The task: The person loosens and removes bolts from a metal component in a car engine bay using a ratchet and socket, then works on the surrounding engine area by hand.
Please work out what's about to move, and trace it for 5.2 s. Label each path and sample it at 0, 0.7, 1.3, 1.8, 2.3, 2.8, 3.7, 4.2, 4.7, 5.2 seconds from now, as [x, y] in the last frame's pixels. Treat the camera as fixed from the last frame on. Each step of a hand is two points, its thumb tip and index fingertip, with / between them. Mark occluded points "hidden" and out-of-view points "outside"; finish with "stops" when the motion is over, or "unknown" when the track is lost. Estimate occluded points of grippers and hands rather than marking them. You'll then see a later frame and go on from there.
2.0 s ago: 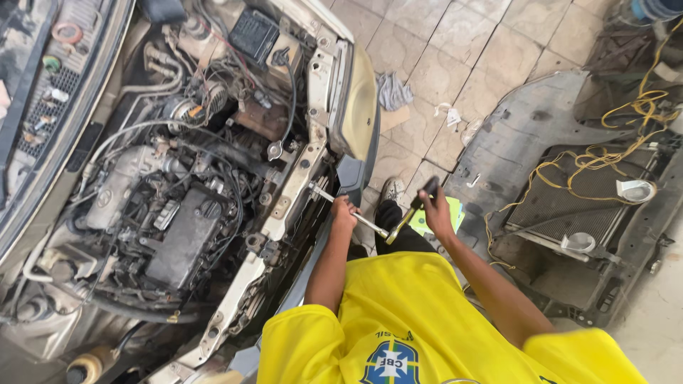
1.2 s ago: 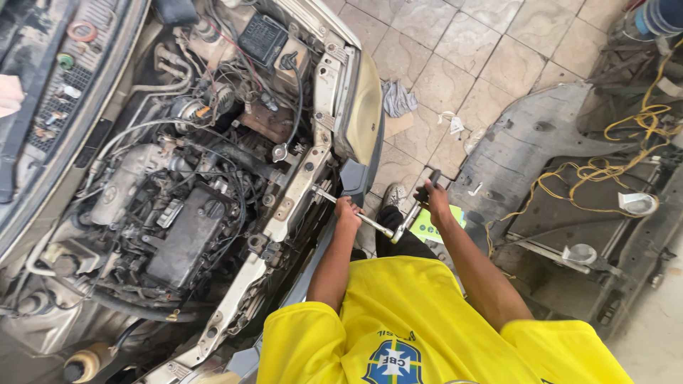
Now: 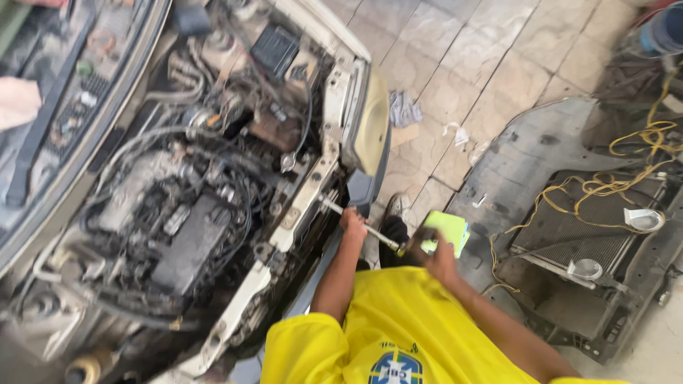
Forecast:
ratchet wrench with extension and socket: [398, 249] [400, 242] [398, 242] [399, 239] [404, 243] [408, 245] [407, 240] [410, 241] [414, 253] [405, 242]
left hand: [353, 204]/[353, 211] [352, 202]/[353, 207] [352, 200]/[352, 206] [350, 198]/[353, 201] [357, 202]/[360, 206] [358, 210]/[357, 217] [361, 209]/[360, 217] [364, 213]/[363, 221] stops
right hand: [414, 244]/[422, 231] [427, 178]/[427, 180] [406, 246]/[411, 230] [426, 189]/[431, 184] [424, 228]/[426, 218] [437, 187]/[437, 187] [420, 226]/[428, 209] [432, 213]/[436, 207] [444, 187]/[441, 199] [446, 211]/[446, 212]

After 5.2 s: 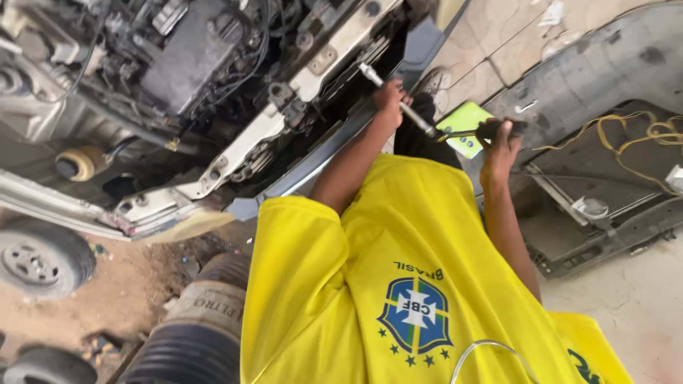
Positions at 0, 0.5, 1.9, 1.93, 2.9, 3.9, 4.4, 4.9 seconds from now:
ratchet wrench with extension and socket: [435, 133] [417, 178] [392, 192] [391, 190] [375, 180] [382, 179] [384, 176] [384, 174]
left hand: [399, 77]/[396, 85] [378, 118]/[379, 124] [361, 119]/[358, 125] [360, 118]/[357, 125] [353, 117]/[356, 123] [331, 119]/[346, 126] [328, 121]/[343, 130] [349, 112]/[353, 124]
right hand: [507, 123]/[505, 119] [466, 168]/[477, 160] [415, 210]/[427, 193] [410, 214]/[423, 197] [366, 223]/[372, 210] [403, 167]/[415, 152] [408, 159]/[418, 146] [370, 217]/[368, 201]

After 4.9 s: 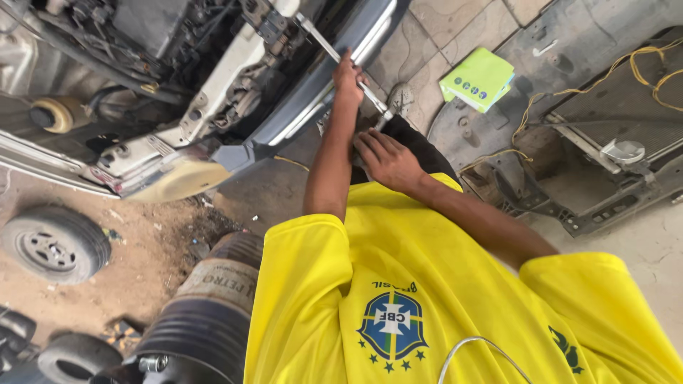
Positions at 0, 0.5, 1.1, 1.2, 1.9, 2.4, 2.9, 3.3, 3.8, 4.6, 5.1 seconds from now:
ratchet wrench with extension and socket: [386, 113] [394, 111] [392, 102] [391, 103] [393, 97] [393, 101] [398, 100] [396, 102] [400, 97] [394, 98] [393, 102]
left hand: [347, 45]/[352, 61] [366, 42]/[359, 55] [365, 32]/[362, 42] [363, 35]/[360, 45] [357, 42]/[358, 50] [357, 43]/[355, 52] [358, 41]/[357, 48] [357, 39]/[360, 44] [355, 37]/[358, 42] [350, 40]/[348, 49] [351, 42]/[347, 51]
right hand: [369, 159]/[365, 138] [469, 42]/[461, 47] [425, 99]/[437, 82] [457, 61]/[462, 52] [437, 86]/[446, 72] [448, 71]/[459, 64] [459, 63]/[465, 59] [452, 49]/[466, 46] [450, 60]/[465, 51] [437, 81]/[452, 63] [442, 80]/[450, 71]

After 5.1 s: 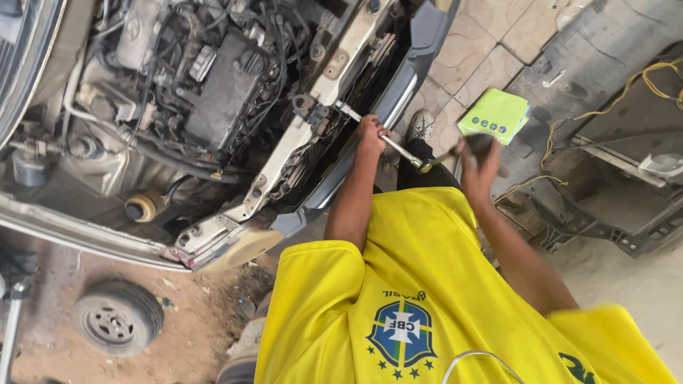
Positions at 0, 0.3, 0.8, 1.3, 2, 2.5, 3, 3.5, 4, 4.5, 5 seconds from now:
ratchet wrench with extension and socket: [420, 165] [421, 165] [424, 164] [426, 160] [424, 165] [427, 157] [422, 162] [422, 160] [427, 159] [423, 160] [442, 196]
left hand: [374, 114]/[372, 123] [375, 114]/[376, 119] [377, 113]/[378, 118] [374, 112]/[372, 120] [373, 117]/[372, 123] [372, 114]/[370, 123] [372, 115]/[373, 120] [370, 114]/[370, 120] [377, 108]/[377, 113] [379, 105]/[380, 109] [400, 138]/[403, 143]
right hand: [465, 147]/[472, 136] [441, 182]/[452, 167] [472, 124]/[478, 121] [470, 136]/[476, 124] [429, 203]/[437, 188] [469, 131]/[475, 121] [474, 126]/[476, 121] [480, 98]/[478, 100] [492, 96]/[489, 99] [490, 112]/[489, 107] [497, 191]/[502, 179]

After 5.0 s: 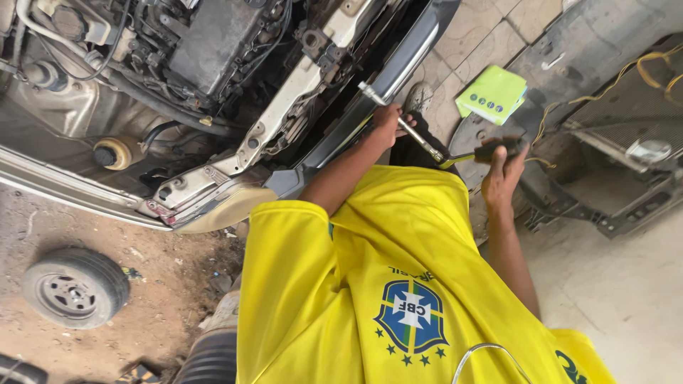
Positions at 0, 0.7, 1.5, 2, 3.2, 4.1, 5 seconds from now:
ratchet wrench with extension and socket: [441, 160] [418, 159] [411, 161] [416, 160] [413, 150] [411, 154] [412, 156]
left hand: [398, 104]/[401, 109] [362, 98]/[375, 104] [362, 94]/[377, 103] [370, 92]/[383, 99] [372, 90]/[376, 99] [370, 97]/[373, 104] [370, 98]/[373, 104]
right hand: [502, 146]/[505, 138] [456, 147]/[463, 135] [458, 157]/[463, 144] [429, 177]/[443, 161] [412, 194]/[422, 175] [452, 146]/[456, 133] [467, 124]/[476, 112]

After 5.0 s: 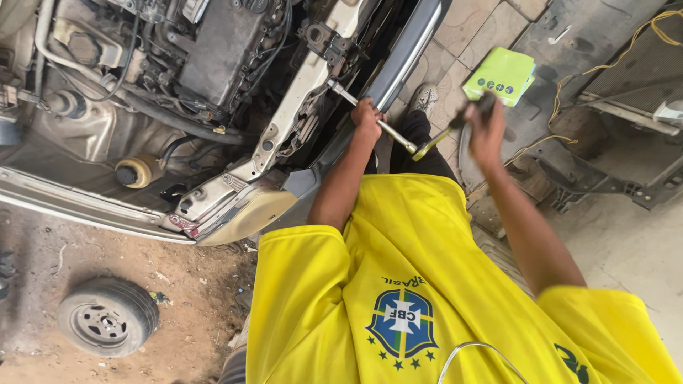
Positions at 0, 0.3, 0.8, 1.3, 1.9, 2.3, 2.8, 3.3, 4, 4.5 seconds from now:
ratchet wrench with extension and socket: [414, 150] [414, 153] [418, 151] [416, 151] [416, 151] [415, 152] [419, 146] [416, 132] [419, 123] [421, 124]
left hand: [368, 97]/[371, 102] [369, 97]/[372, 101] [370, 97]/[372, 102] [367, 98]/[369, 102] [368, 97]/[371, 102] [367, 100]/[370, 103] [366, 90]/[368, 94] [361, 75]/[363, 81] [363, 67]/[365, 73] [356, 64]/[358, 69]
right hand: [467, 111]/[475, 99] [473, 100]/[483, 92] [483, 102]/[486, 91] [428, 178]/[435, 169] [470, 101]/[479, 95] [462, 133]/[465, 124] [441, 159]/[445, 147] [479, 61]/[471, 62] [480, 57]/[473, 57] [413, 161]/[424, 145]

